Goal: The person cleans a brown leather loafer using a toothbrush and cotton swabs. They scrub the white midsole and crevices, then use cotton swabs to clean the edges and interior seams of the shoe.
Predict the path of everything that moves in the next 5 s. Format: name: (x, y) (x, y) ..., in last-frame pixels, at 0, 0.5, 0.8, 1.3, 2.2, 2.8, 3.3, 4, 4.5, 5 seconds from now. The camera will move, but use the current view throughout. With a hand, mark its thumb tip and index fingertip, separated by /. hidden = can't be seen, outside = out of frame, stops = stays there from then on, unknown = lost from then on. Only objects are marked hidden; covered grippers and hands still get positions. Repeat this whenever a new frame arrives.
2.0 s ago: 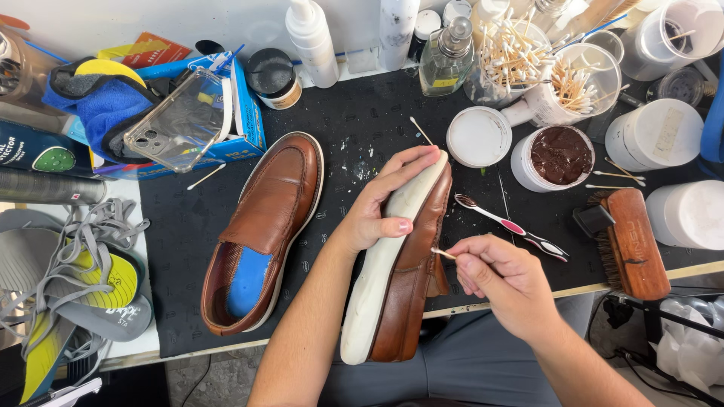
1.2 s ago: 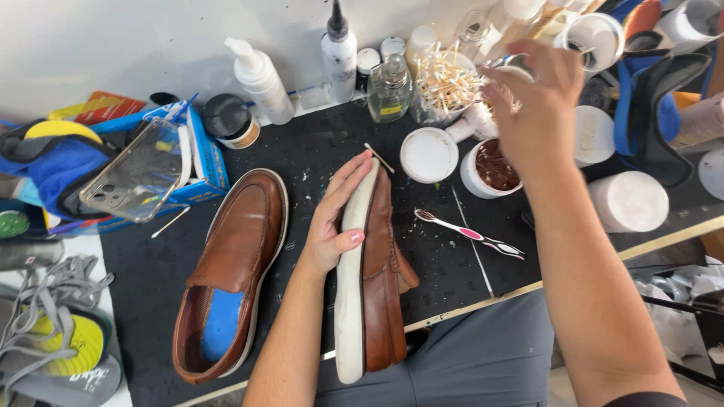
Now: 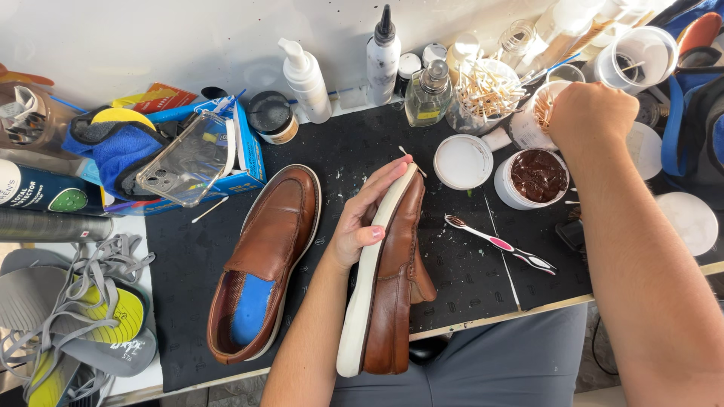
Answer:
wooden cotton swab: hidden (577, 117) (564, 137) (432, 209) (421, 223) (424, 227) (425, 227) (417, 237) (425, 227) (421, 231)
left hand: (380, 235)/(405, 166) (382, 234)/(408, 169) (381, 235)/(406, 169) (381, 236)/(408, 172) (384, 238)/(412, 174) stops
right hand: (575, 110)/(576, 116) (605, 110)/(614, 114) (570, 159)/(562, 147) (435, 218)/(434, 205) (427, 228)/(424, 216) (432, 235)/(425, 221) (433, 236)/(430, 223) (428, 243)/(419, 229) (434, 234)/(426, 224) (430, 233)/(424, 224)

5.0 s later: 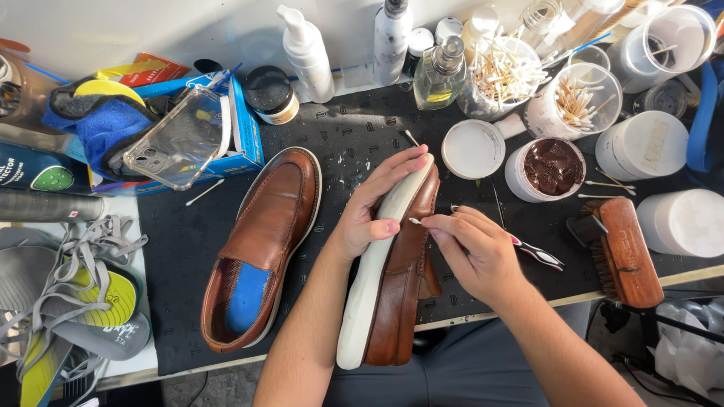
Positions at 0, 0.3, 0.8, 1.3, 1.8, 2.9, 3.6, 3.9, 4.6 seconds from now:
brown leather loafer with white sole: (389, 265) (388, 266) (394, 269) (395, 266) (393, 262) (385, 256) (402, 243) (405, 248) (400, 238)
pink and white toothbrush: (514, 240) (514, 240) (514, 240) (514, 240) (514, 240) (514, 240) (507, 260) (481, 275) (463, 268)
wooden cotton swab: (427, 225) (420, 243) (423, 266) (425, 252) (476, 235) (624, 188) (584, 158) stops
left hand: (394, 231)/(424, 163) (396, 231)/(425, 164) (410, 234)/(431, 165) (414, 229)/(429, 162) (400, 230)/(422, 160) (370, 211)/(399, 139) (404, 200)/(402, 143) (409, 216)/(410, 149) (398, 239)/(380, 187)
right hand: (436, 228)/(430, 218) (434, 252)/(422, 239) (437, 270)/(423, 257) (439, 268)/(425, 254) (476, 242)/(464, 225) (620, 205)/(644, 188) (514, 268)/(508, 251) (476, 281)/(473, 268) (457, 272)/(463, 263)

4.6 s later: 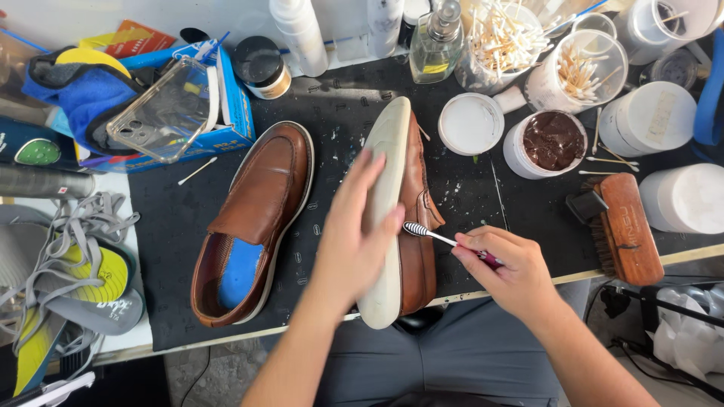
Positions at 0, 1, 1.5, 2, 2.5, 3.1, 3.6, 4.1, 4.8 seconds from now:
brown leather loafer with white sole: (399, 215) (386, 193) stops
pink and white toothbrush: (464, 246) (434, 273) (431, 280) (437, 272) (503, 237) (597, 186) (587, 198) (439, 273) (427, 288)
left hand: (397, 216)/(378, 162) (360, 255)/(357, 216) (361, 253)/(359, 214) (363, 253)/(361, 216) (357, 250)/(353, 214) stops
right hand: (458, 252)/(464, 243) (434, 271)/(440, 266) (433, 276)/(444, 274) (433, 278)/(443, 273) (506, 244)/(507, 236) (591, 186)/(604, 191) (577, 206)/(590, 201) (435, 275)/(444, 268) (429, 278)/(440, 275)

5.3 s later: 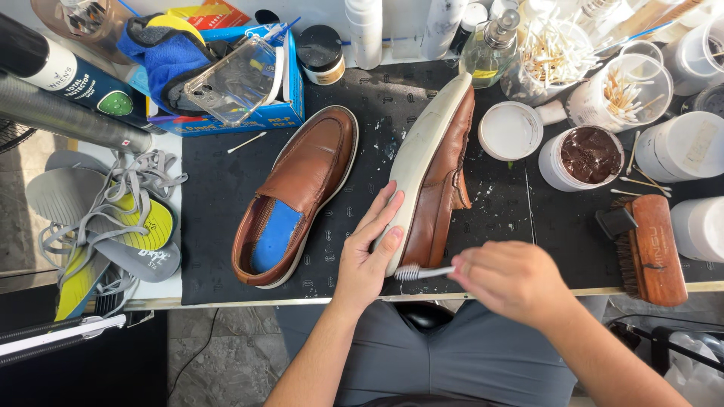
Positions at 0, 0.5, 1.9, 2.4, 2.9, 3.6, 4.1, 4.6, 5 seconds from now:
brown leather loafer with white sole: (432, 180) (430, 182) (431, 180) (431, 179) (430, 184) (431, 213) (435, 224) (472, 205) (480, 201)
pink and white toothbrush: (458, 269) (474, 239) (470, 259) (458, 266) (486, 238) (531, 233) (543, 292) (595, 253) (589, 243)
left hand: (399, 231)/(400, 196) (399, 232)/(400, 199) (400, 231)/(401, 198) (399, 230)/(400, 196) (401, 231)/(400, 197) (386, 254)/(378, 208) (467, 285)/(411, 237) (453, 280)/(391, 223) (444, 238)/(375, 159)
right hand: (462, 265)/(473, 264) (464, 248)/(478, 246) (461, 261)/(472, 262) (457, 263)/(469, 262) (479, 236)/(489, 232) (521, 246)/(528, 230) (481, 305)/(530, 254) (536, 267)/(597, 211) (536, 258)/(587, 206)

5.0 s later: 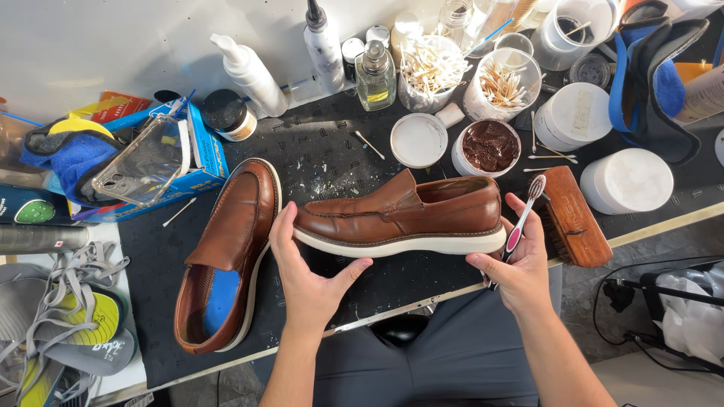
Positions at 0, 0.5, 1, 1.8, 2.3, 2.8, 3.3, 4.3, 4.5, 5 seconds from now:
brown leather loafer with white sole: (402, 217) (385, 241) (372, 238) (370, 236) (370, 237) (369, 237) (366, 237) (407, 234) (389, 235) (395, 226)
pink and white toothbrush: (516, 232) (485, 213) (467, 229) (452, 230) (464, 229) (441, 244) (413, 267) (504, 263) (510, 243) (522, 197)
left hand: (371, 261)/(288, 203) (369, 306)/(298, 233) (368, 288)/(345, 212) (370, 287)/(347, 215) (372, 288)/(348, 215) (371, 287)/(346, 215) (382, 298)/(328, 215) (377, 307)/(311, 246) (335, 290)/(321, 215) (362, 262)/(358, 203)
right hand: (471, 257)/(509, 196) (451, 243)/(470, 182) (464, 243)/(475, 222) (443, 250)/(447, 248) (442, 245)/(441, 249) (430, 252)/(433, 252) (413, 264)/(412, 254) (449, 315)/(483, 223) (466, 288)/(476, 199) (474, 224)/(493, 164)

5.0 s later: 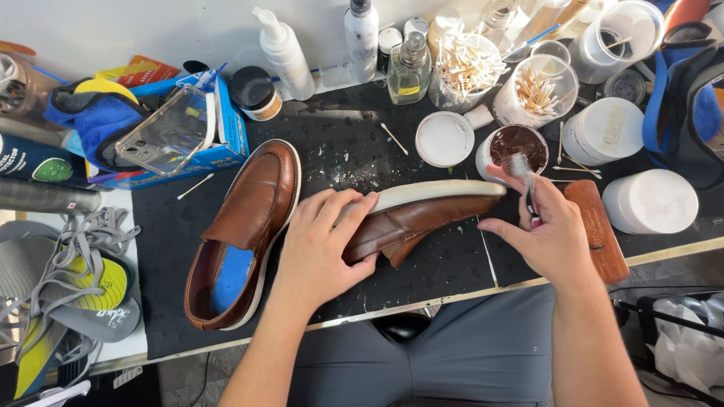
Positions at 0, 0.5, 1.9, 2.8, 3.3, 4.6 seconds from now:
brown leather loafer with white sole: (405, 220) (387, 215) (367, 225) (351, 228) (332, 245) (332, 245)
brown leather loafer with white sole: (242, 233) (242, 233) (242, 233) (242, 233) (240, 228) (209, 265)
pink and white toothbrush: (529, 201) (492, 231) (485, 231) stops
wooden cotton swab: hidden hidden hidden (482, 109) (451, 189) (276, 320)
left hand: (371, 254)/(374, 194) (375, 275)/(342, 212) (391, 258)/(351, 194) (386, 262)/(343, 205) (164, 247)/(236, 225) (185, 381)/(235, 263)
right hand: (484, 224)/(508, 165) (485, 237)/(492, 222) (499, 86)/(498, 76) (490, 131)/(499, 133) (447, 195)/(451, 180) (282, 317)/(277, 316)

